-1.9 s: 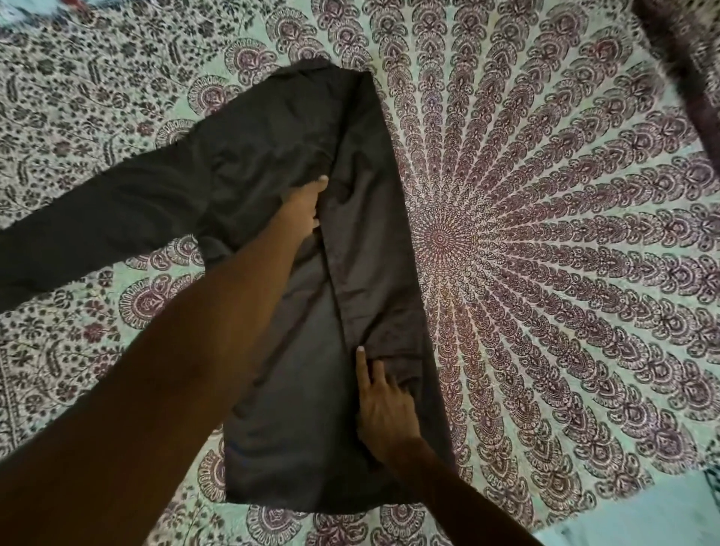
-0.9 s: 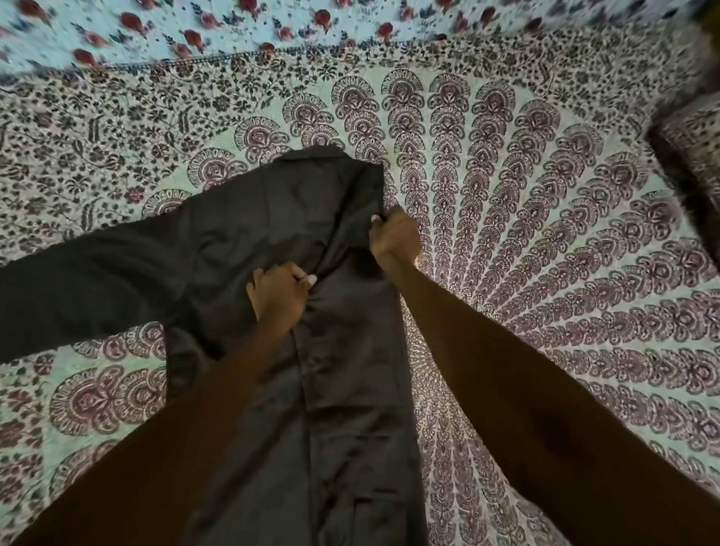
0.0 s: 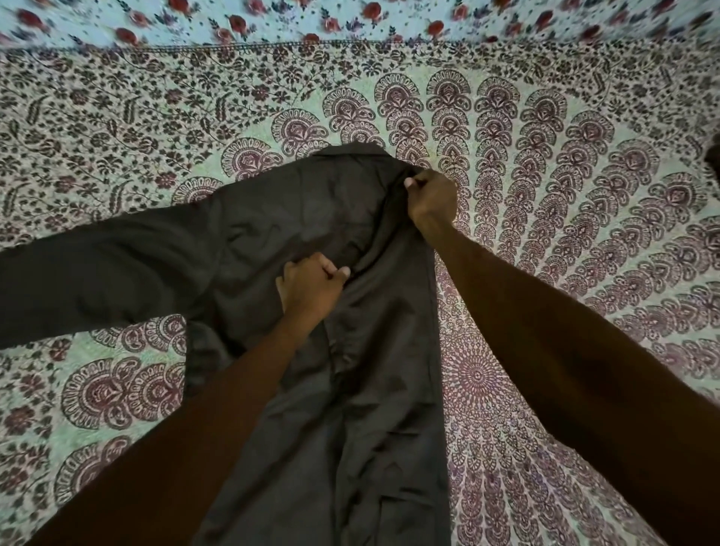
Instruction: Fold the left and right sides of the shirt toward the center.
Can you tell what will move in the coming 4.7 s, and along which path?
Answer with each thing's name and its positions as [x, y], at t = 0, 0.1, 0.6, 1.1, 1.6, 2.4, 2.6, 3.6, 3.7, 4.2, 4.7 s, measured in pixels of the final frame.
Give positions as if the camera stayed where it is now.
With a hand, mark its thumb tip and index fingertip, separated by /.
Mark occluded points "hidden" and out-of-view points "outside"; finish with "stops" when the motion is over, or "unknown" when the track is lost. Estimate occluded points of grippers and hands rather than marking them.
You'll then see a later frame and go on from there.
dark brown button-up shirt: [315, 343] [317, 348] [319, 356] [323, 386] [322, 392] [312, 415] [320, 411] [329, 393] [322, 390] [312, 361] [299, 346]
left hand: [346, 264]/[334, 273] [353, 257]/[342, 269] [354, 280]/[342, 267] [375, 405]/[370, 362] [378, 461]/[385, 395] [411, 507]/[443, 484] [416, 518]/[445, 497] [420, 462]/[410, 398] [413, 450]/[409, 396] [363, 323]/[357, 287] [229, 217]/[218, 186]
right hand: [409, 180]/[412, 182] [411, 190]/[416, 191] [433, 253]/[427, 248] [420, 496]/[438, 500] outside outside outside outside/[452, 532] outside/[443, 502] [399, 347]/[396, 282] [297, 274]/[313, 280]

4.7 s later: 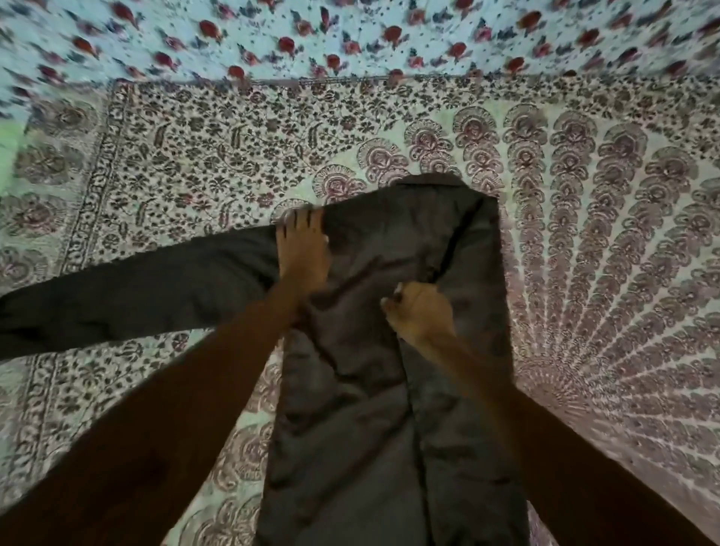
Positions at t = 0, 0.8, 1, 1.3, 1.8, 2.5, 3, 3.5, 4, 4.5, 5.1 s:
dark brown button-up shirt: [382, 360] [380, 372] [389, 373] [416, 373] [430, 373] [433, 374] [431, 368] [429, 372] [431, 388] [434, 407] [434, 419]
left hand: [324, 238]/[316, 209] [317, 218]/[305, 200] [314, 216]/[311, 199] [351, 211]/[354, 207] [411, 209]/[410, 198] [413, 205]/[410, 193] [433, 213]/[425, 210] [405, 234]/[398, 212] [396, 329]/[395, 308] [361, 465]/[356, 443] [366, 541]/[362, 480]
right hand: [388, 296]/[398, 301] [278, 393]/[297, 391] [299, 397]/[313, 400] [387, 401]/[382, 408] [430, 408]/[429, 419] [436, 406]/[432, 420] [423, 411]/[428, 426] [430, 408]/[429, 423] [404, 455]/[425, 461] outside outside

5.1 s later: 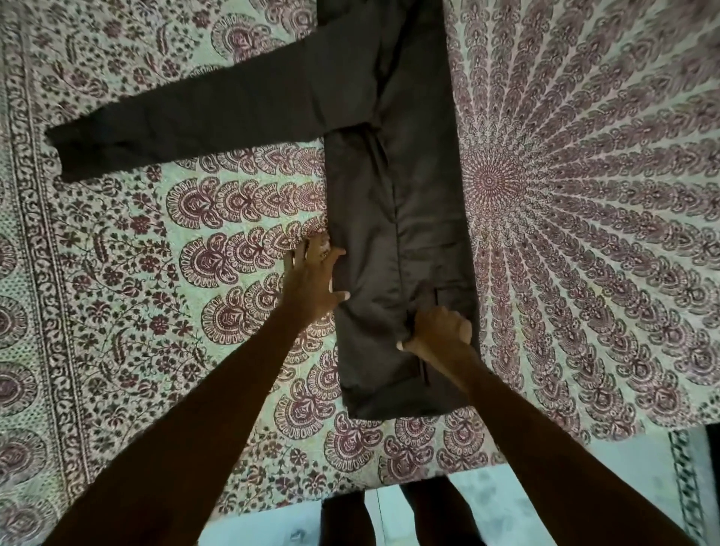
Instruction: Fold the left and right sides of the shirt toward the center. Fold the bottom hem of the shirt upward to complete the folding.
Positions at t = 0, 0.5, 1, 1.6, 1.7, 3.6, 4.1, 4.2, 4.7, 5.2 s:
dark brown button-up shirt: [391, 191] [375, 186] [334, 177] [343, 200] [355, 208] [395, 206] [396, 205] [395, 205] [397, 196] [402, 217]
left hand: [348, 293]/[339, 254] [155, 153]/[135, 127] [120, 130]/[108, 139] [261, 141]/[273, 168] [280, 95]/[315, 139] [390, 139]/[374, 107] [394, 105]/[364, 54] [395, 105]/[367, 52] [402, 155]/[382, 125] [394, 312]/[385, 278]
right hand: [397, 341]/[421, 317] [223, 200]/[225, 205] [150, 160]/[146, 166] [268, 280]/[291, 247] [295, 295]/[316, 242] [370, 330]/[386, 328] [378, 326]/[391, 322] [383, 320]/[398, 314] [376, 331]/[391, 321] [406, 360]/[425, 362]

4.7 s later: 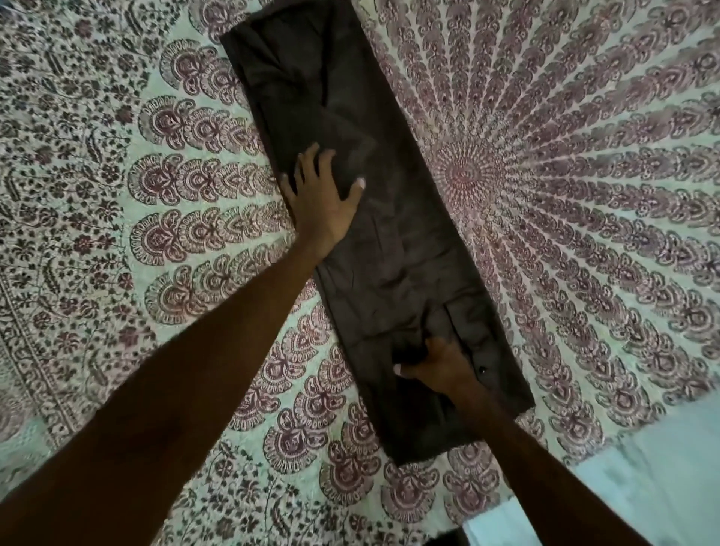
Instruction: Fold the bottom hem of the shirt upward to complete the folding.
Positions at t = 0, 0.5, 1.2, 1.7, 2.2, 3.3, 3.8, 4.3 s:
dark brown button-up shirt: [371, 225] [384, 246] [390, 247] [386, 254] [367, 196] [349, 163] [347, 159] [345, 155]
left hand: [362, 182]/[332, 158] [408, 345]/[388, 311] [406, 416]/[392, 421] [383, 429]/[388, 399] [358, 323]/[350, 305] [304, 246]/[295, 252] unknown
right hand: [396, 372]/[409, 353] [437, 393]/[458, 388] [504, 382]/[519, 381] [531, 374]/[492, 354] [478, 278]/[466, 262] [448, 188]/[460, 190] unknown

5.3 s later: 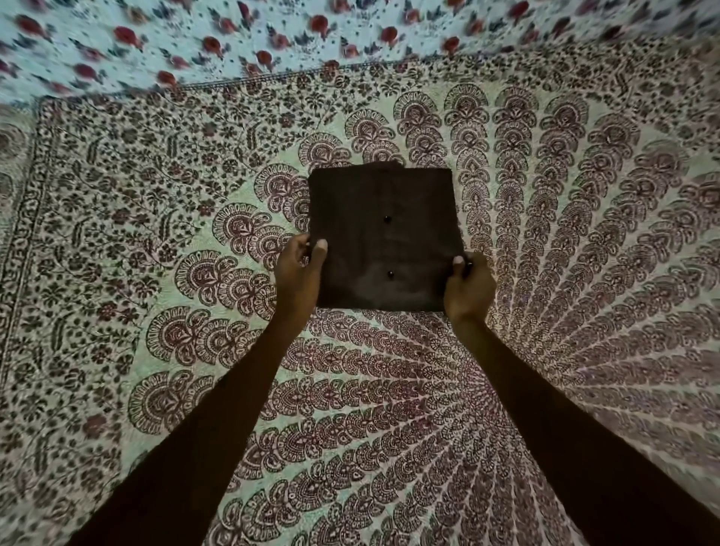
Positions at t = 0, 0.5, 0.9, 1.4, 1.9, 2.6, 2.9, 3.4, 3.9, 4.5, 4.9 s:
dark brown button-up shirt: [385, 239] [381, 245] [382, 247] [383, 244] [409, 244] [383, 435] [377, 442] [365, 444] [364, 446] [378, 461] [375, 489]
left hand: [321, 244]/[318, 240] [331, 268]/[311, 265] [318, 239]/[296, 246] [333, 199]/[338, 207] [331, 258]/[326, 228] [273, 454]/[294, 439] [270, 458]/[290, 458] [277, 420]/[267, 396] [308, 356]/[282, 337] [303, 445]/[297, 439] [322, 448]/[328, 416]
right hand: [463, 258]/[462, 259] [454, 264]/[458, 268] [439, 239]/[460, 237] [423, 200]/[422, 202] [490, 263]/[492, 224] outside/[411, 530] [401, 444]/[378, 415] [361, 375]/[340, 339] [413, 427]/[429, 404] [422, 441]/[421, 450] [442, 497]/[433, 441]

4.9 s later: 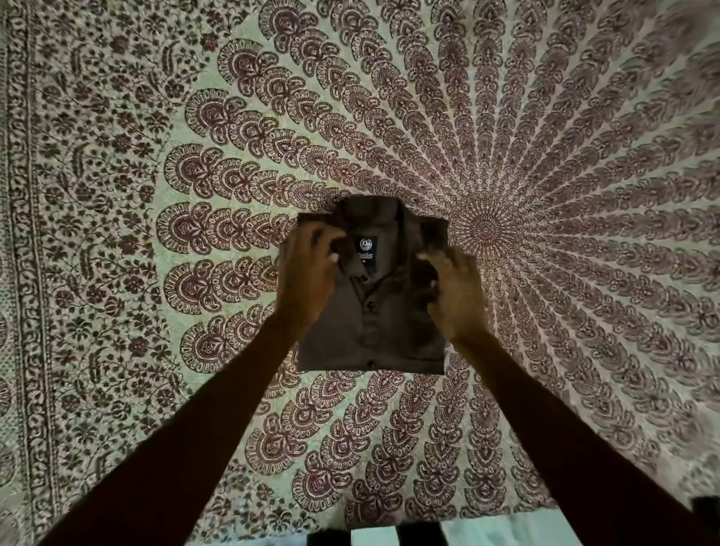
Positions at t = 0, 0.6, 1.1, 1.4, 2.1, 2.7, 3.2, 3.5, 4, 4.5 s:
dark brown button-up shirt: [372, 288] [371, 289] [371, 288] [371, 287] [372, 287] [371, 287] [371, 286] [370, 289] [372, 305] [195, 480]
left hand: [331, 256]/[336, 230] [367, 259]/[365, 254] [376, 267]/[366, 253] [370, 263]/[368, 250] [357, 304]/[347, 296] [316, 291]/[294, 282] [302, 258]/[294, 268] [309, 287]/[300, 294] [320, 288]/[315, 284] [108, 463]/[114, 423]
right hand: [424, 298]/[422, 258] [381, 268]/[384, 256] [383, 260]/[390, 251] [387, 262]/[399, 244] [387, 323]/[409, 286] [421, 294]/[447, 276] [457, 241]/[470, 258] [432, 293]/[441, 306] [422, 296]/[428, 289] [272, 480]/[278, 460]

